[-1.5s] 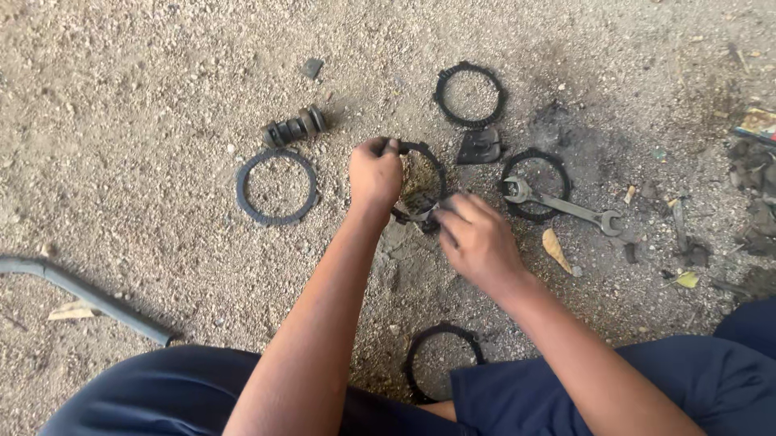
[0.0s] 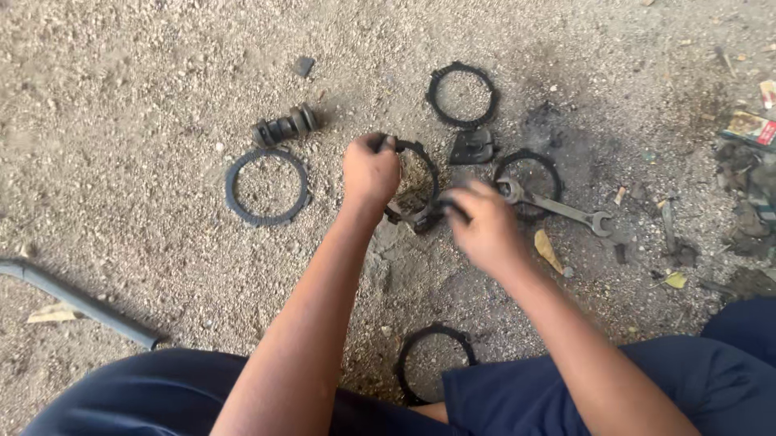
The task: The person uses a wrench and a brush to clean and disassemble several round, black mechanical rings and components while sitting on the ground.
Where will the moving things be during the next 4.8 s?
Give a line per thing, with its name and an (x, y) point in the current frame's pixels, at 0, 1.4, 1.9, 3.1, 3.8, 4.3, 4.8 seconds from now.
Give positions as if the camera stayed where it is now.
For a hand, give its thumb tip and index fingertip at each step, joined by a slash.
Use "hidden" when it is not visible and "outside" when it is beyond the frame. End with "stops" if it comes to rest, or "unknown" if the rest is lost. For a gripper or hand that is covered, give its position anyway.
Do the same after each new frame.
left hand: (392, 136)/(393, 142) (388, 141)/(385, 145) (385, 143)/(381, 147) (384, 141)/(382, 141) (384, 145)/(380, 141) (381, 142)/(380, 142) (382, 149)/(382, 147)
right hand: (450, 212)/(447, 195) (451, 221)/(440, 207) (440, 223)/(435, 205) (435, 226)/(434, 216) (436, 222)/(444, 224) (437, 219)/(429, 206) (446, 225)/(440, 216)

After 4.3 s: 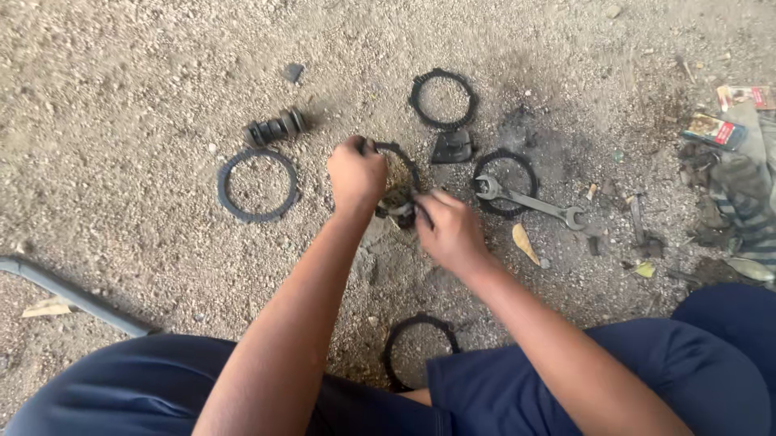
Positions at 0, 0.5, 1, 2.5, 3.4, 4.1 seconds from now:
small dark scrubbing tool: (422, 213) (440, 219) (424, 231) (433, 211) (434, 223) (430, 226)
right hand: (421, 219)/(414, 207) (430, 225)/(425, 217) (422, 227)/(417, 214) (428, 221)/(432, 195) (426, 222)/(422, 216) (421, 218)/(418, 206)

